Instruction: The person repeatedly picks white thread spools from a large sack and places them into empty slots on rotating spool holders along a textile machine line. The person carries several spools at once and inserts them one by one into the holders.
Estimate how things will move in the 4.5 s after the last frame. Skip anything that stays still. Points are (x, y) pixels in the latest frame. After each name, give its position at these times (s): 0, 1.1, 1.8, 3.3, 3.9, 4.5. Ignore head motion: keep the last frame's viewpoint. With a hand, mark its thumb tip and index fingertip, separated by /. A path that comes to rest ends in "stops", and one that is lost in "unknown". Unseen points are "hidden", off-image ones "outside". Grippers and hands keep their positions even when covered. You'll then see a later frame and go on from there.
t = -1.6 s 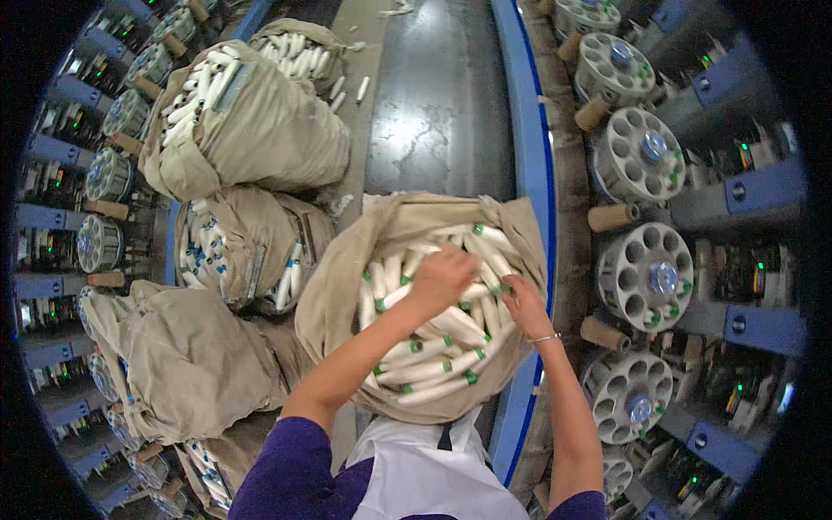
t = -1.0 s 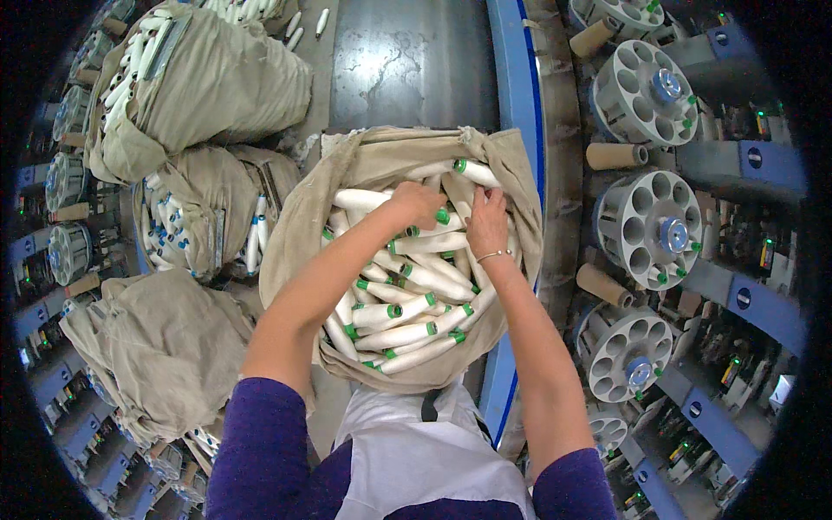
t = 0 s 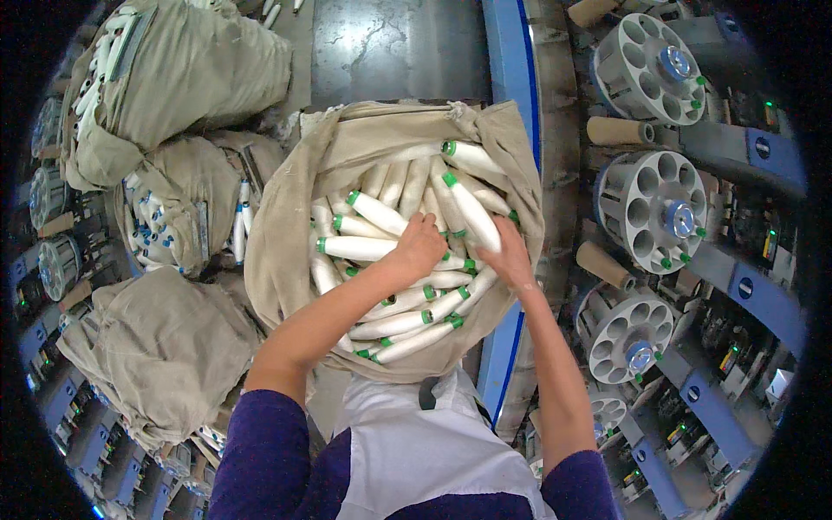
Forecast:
bunch of white thread spools: (370, 231) (455, 302) (611, 451) (636, 373) (620, 411) (640, 386)
white thread spool with green tip: (473, 212) (540, 324) (626, 437) hidden hidden hidden
left hand: (425, 253)/(426, 249) (456, 331)/(478, 330) (638, 481)/(638, 453) (618, 381)/(633, 377) (616, 413)/(625, 410) (681, 403)/(681, 392)
right hand: (478, 249)/(490, 221) (532, 350)/(557, 333) (628, 429)/(605, 414) (619, 391)/(607, 384) (610, 398)/(607, 390) (611, 389)/(601, 373)

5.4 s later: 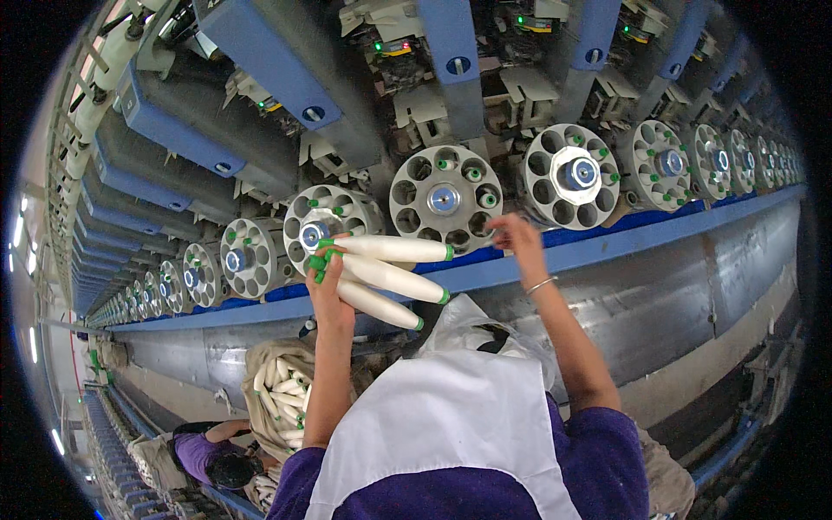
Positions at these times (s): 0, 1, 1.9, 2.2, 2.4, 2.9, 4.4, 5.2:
bunch of white thread spools: (383, 276) (400, 267) (403, 251) (399, 249) (399, 247) (385, 237) (384, 236) (390, 230)
left hand: (338, 256)/(339, 251) (353, 242)/(353, 236) (365, 234)/(365, 230) (350, 229)/(351, 225) (346, 227)/(346, 222) (324, 219)/(328, 215) (329, 214)/(327, 207) (338, 202)/(338, 196)
right hand: (506, 215)/(493, 222) (512, 210)/(505, 219) (464, 223)/(468, 245) (486, 219)/(487, 224) (521, 200)/(512, 205) (499, 210)/(491, 209) (476, 209)/(474, 221) (474, 218)/(456, 229)

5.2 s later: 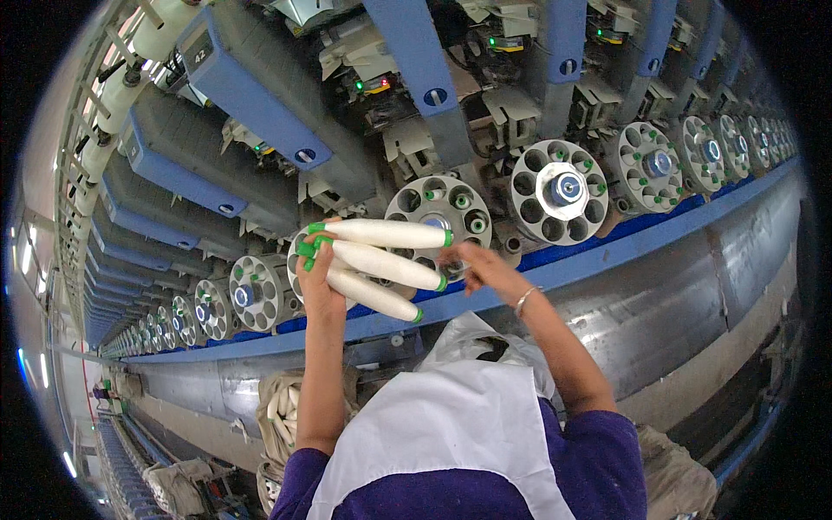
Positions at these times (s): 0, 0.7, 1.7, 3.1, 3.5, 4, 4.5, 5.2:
bunch of white thread spools: (377, 265) (380, 252) (440, 237) (380, 282) (384, 286) (400, 275) (411, 256) (388, 262)
left hand: (326, 243)/(327, 237) (332, 232)/(333, 227) (436, 218)/(426, 201) (340, 264)/(338, 242) (350, 260)/(352, 249) (385, 257)/(382, 253) (410, 232)/(406, 232) (359, 209)/(367, 199)
right hand: (459, 246)/(444, 257) (482, 226)/(476, 242) (502, 277)/(507, 263) (424, 267)/(427, 274) (443, 243)/(439, 254) (436, 252)/(435, 261) (470, 235)/(465, 245) (411, 287)/(410, 283)

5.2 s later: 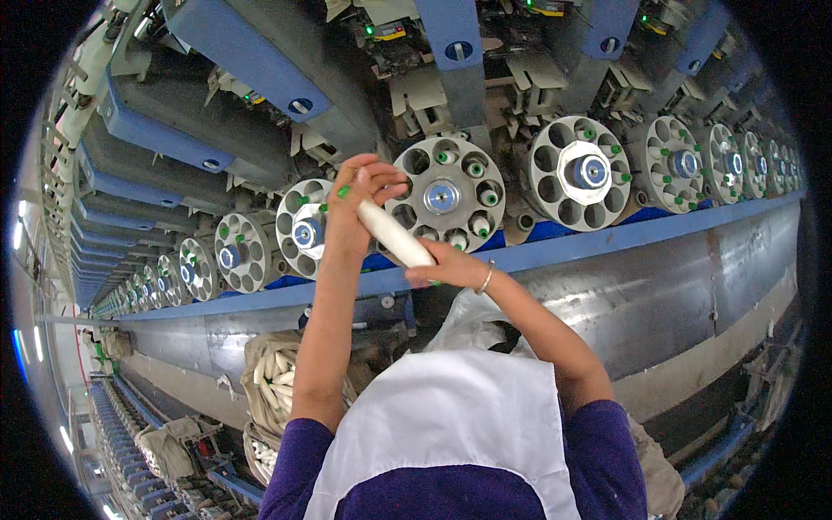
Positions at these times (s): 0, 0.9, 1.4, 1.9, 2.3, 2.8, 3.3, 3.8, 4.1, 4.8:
beige sack of green-tipped spools: (278, 383) (278, 383) (278, 383) (278, 383) (278, 383) (312, 404) (306, 405) (310, 402) (294, 402) (306, 400)
bunch of white thread spools: (390, 234) (384, 235) (368, 219) hidden hidden hidden hidden hidden hidden hidden
left hand: (360, 173)/(370, 161) (317, 192)/(325, 186) (322, 198)/(328, 204) (349, 162)/(395, 168) (348, 243)/(341, 237) (358, 461)/(354, 466) (313, 436)/(294, 442) (297, 435)/(295, 433) (262, 441)/(265, 433) (326, 450)/(316, 446)
right hand: (414, 263)/(412, 256) (476, 221)/(462, 222) (480, 186)/(479, 193) (418, 145)/(421, 153) (455, 175)/(450, 157) (398, 228)/(387, 225) (363, 321)/(351, 317) (359, 362)/(354, 335) (341, 380)/(330, 362) (303, 388)/(298, 392)

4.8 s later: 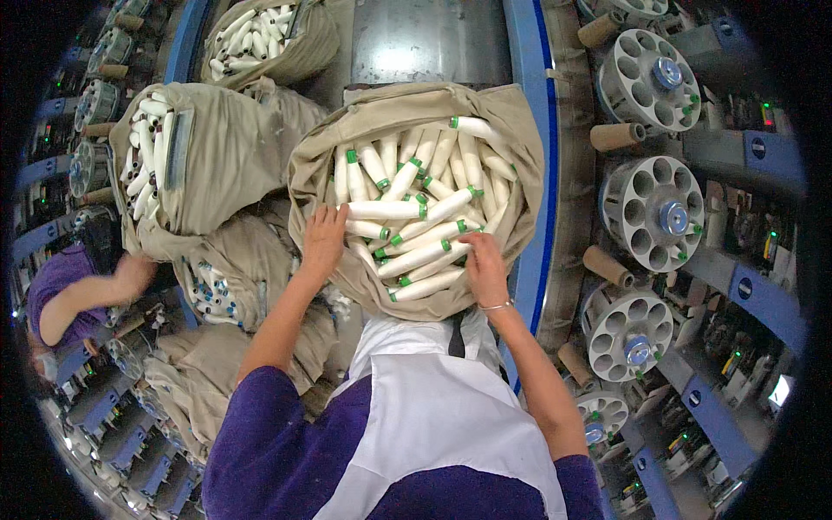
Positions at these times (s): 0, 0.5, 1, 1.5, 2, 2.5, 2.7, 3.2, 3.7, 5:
bunch of white thread spools: (383, 211) (387, 218) (355, 193) (364, 175) (395, 179) (386, 205) (390, 187) (521, 386) (538, 459) (610, 396)
white thread spool with green tip: (429, 285) (429, 285) (429, 285) (429, 285) (442, 292) (598, 335) (601, 363) (574, 407) (553, 515) hidden
left hand: (339, 229)/(343, 210) (342, 235)/(344, 221) (362, 173)/(346, 163) (369, 179)/(373, 164) (398, 237)/(402, 236) (366, 249)/(374, 244) (366, 228)/(375, 224) (498, 404)/(513, 402) (559, 506)/(559, 490) (645, 462)/(644, 435)
right hand: (471, 254)/(464, 240) (414, 283)/(404, 273) (418, 268)/(410, 254) (432, 271)/(429, 265) (460, 289)/(451, 276) (568, 322)/(574, 308) (587, 349)/(583, 331) (542, 383)/(567, 378) (568, 465)/(545, 446) (588, 433)/(590, 403)

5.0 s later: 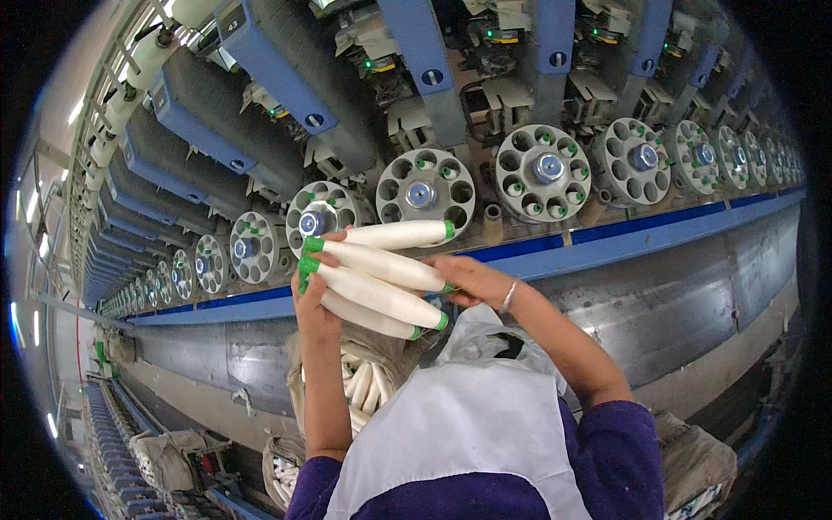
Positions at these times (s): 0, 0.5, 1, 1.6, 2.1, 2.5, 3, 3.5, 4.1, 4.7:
bunch of white thread spools: (380, 276) (351, 283) (354, 288) (349, 274) (343, 283) (358, 289) (341, 274) (342, 283) (402, 266) (540, 191)
left hand: (310, 279)/(332, 266) (297, 299)/(315, 284) (293, 290)/(314, 277) (304, 283)/(314, 272) (298, 284)/(306, 272) (306, 273)/(312, 262) (287, 278)/(296, 268) (294, 278)/(300, 269) (417, 278)/(409, 269) (492, 150)/(498, 152)
right hand: (442, 260)/(424, 268) (433, 270)/(443, 285) (455, 252)/(449, 265) (412, 288)/(422, 311) (443, 255)/(443, 272) (400, 296)/(396, 300) (406, 280)/(415, 298) (430, 256)/(429, 269) (456, 268)/(462, 267) (592, 210)/(581, 197)

